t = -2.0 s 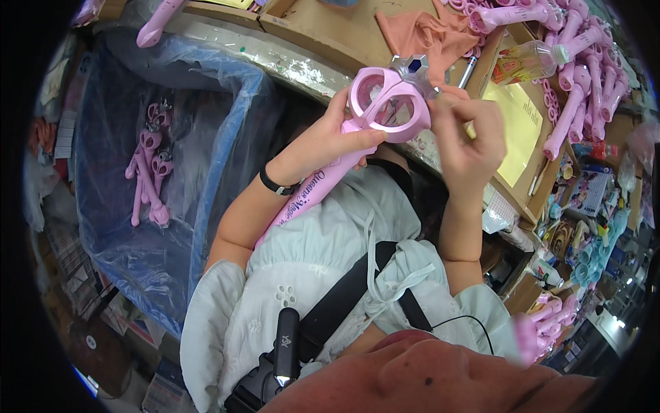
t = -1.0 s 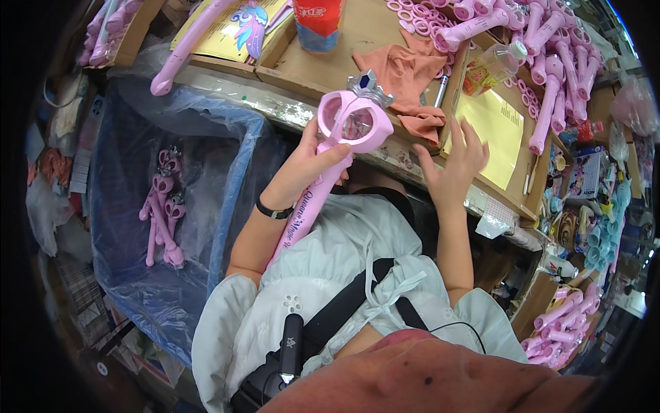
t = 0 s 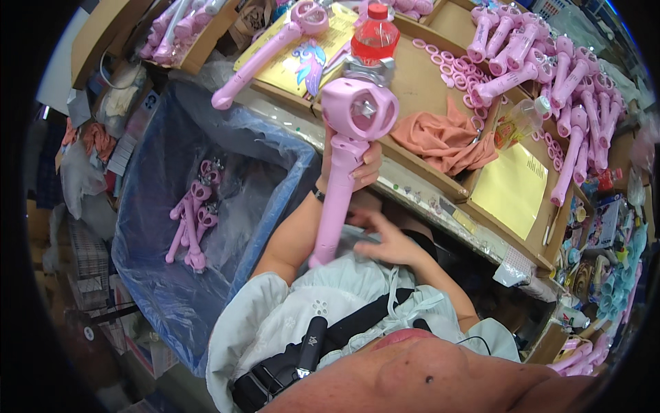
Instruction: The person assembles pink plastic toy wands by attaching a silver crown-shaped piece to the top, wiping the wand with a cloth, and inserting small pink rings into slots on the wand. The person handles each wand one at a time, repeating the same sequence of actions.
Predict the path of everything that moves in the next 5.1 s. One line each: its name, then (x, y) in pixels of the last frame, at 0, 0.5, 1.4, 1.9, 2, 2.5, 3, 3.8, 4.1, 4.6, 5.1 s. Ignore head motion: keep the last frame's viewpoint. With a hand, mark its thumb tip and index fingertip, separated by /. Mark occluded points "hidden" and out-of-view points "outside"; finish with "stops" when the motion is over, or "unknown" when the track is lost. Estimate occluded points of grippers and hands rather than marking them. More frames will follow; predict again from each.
pink toy wand with silver crown: (345, 160) (366, 145) (375, 148) (363, 153) (366, 148) (374, 151) (355, 135) (393, 194) stops
left hand: (320, 118)/(379, 131) (380, 146)/(372, 125) (384, 157)/(385, 130) (309, 128)/(371, 109) (317, 123)/(377, 111) (386, 167)/(391, 142) (310, 105)/(373, 110) (395, 152)/(416, 177) (396, 153)/(417, 165) (395, 153)/(417, 167) (395, 152)/(418, 174)
right hand: (353, 246)/(356, 211) (368, 238)/(383, 209) (371, 241)/(377, 224) (374, 254)/(377, 232) (374, 253)/(377, 232) (371, 251)/(375, 230) (452, 232)/(464, 221) (420, 190)/(427, 189) (427, 189)/(432, 187) (428, 188)/(435, 188) (420, 193)/(427, 193)

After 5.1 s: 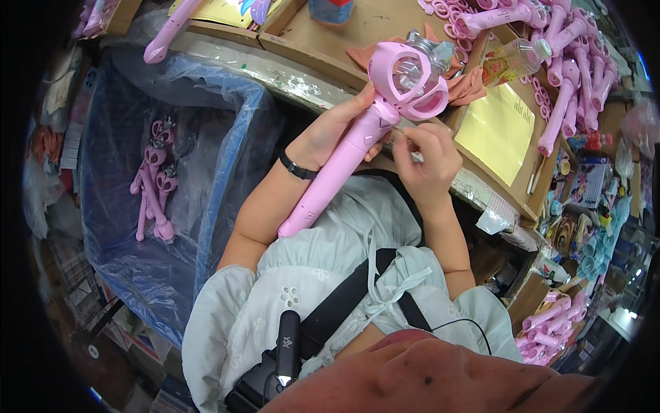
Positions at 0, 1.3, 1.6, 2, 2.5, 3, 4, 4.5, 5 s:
pink toy wand with silver crown: (364, 132) (367, 131) (330, 106) (305, 95) (305, 72) (330, 76) (348, 77) (316, 58) (292, 61)
small thin metal tool: (402, 130) (415, 115) (435, 154) (434, 159) hidden hidden hidden hidden hidden
left hand: (365, 84)/(394, 109) (361, 82)/(394, 113) (315, 83)/(361, 87) (323, 105)/(327, 84) (321, 82)/(320, 55) (309, 56)/(336, 40) (364, 97)/(362, 69) (323, 40)/(321, 33) (224, 24)/outside
right hand: (397, 132)/(407, 133) (413, 132)/(424, 131) (442, 161)/(446, 159) (434, 164)/(452, 156) (321, 180)/(331, 141) (341, 176)/(352, 146) (342, 181)/(356, 148) (340, 184)/(363, 135) (376, 189)/(335, 169)

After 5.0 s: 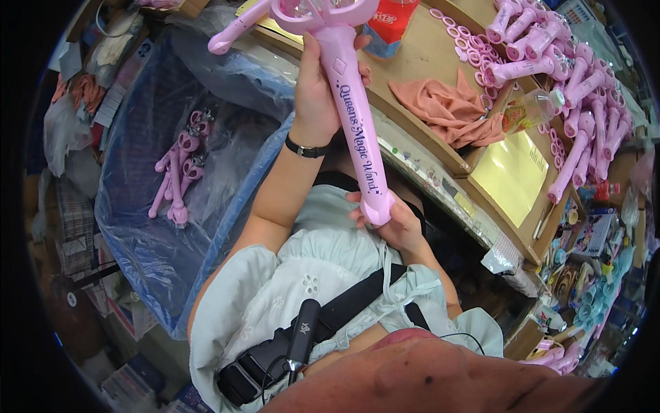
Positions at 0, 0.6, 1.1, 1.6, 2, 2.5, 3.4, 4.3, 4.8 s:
pink toy wand with silver crown: (345, 83) (383, 111) (382, 113) (370, 113) (384, 114) (360, 116) (366, 114) (390, 132) (379, 124)
left hand: (297, 37)/(350, 30) (368, 94)/(405, 97) (397, 126)/(385, 89) (321, 83)/(385, 57) (400, 132)/(403, 113) (300, 80)/(368, 74) (365, 81)/(415, 106) (391, 101)/(423, 121) (381, 77)/(410, 107)
right hand: (396, 207)/(362, 186) (371, 216)/(363, 188) (439, 107)/(457, 79) (358, 204)/(361, 182) (361, 200)/(368, 177) (479, 197)/(487, 189) (539, 206)/(547, 198) (429, 129)/(462, 95) (463, 173)/(478, 149)

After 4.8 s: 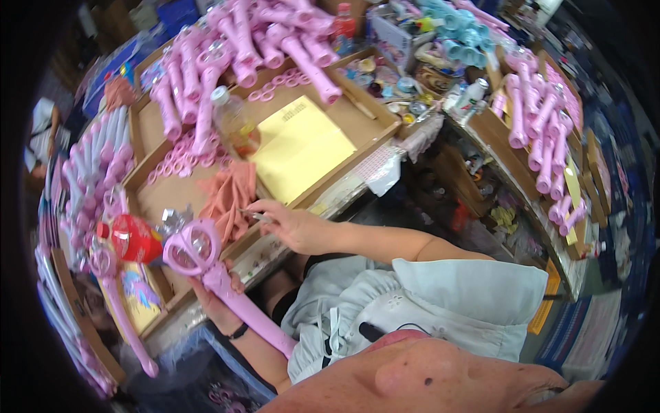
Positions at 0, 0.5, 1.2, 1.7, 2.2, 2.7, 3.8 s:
pink toy wand with silver crown: (222, 287) (226, 281) (225, 280) (227, 287) (229, 289) (233, 294) (244, 294)
small thin metal tool: (257, 216) (239, 255) (247, 243) (253, 250) (254, 264) (258, 266) hidden
left hand: (184, 277)/(212, 255) (188, 277)/(216, 253) (211, 270)/(217, 261) (231, 278)/(214, 271) (242, 285)/(218, 275) (249, 291)/(221, 282) (258, 292)/(209, 280)
right hand: (270, 227)/(249, 209) (252, 253)/(244, 247) (244, 253)/(241, 246) (248, 258)/(248, 253) (255, 270)/(249, 261) (257, 273)/(252, 264) (260, 270)/(274, 289)

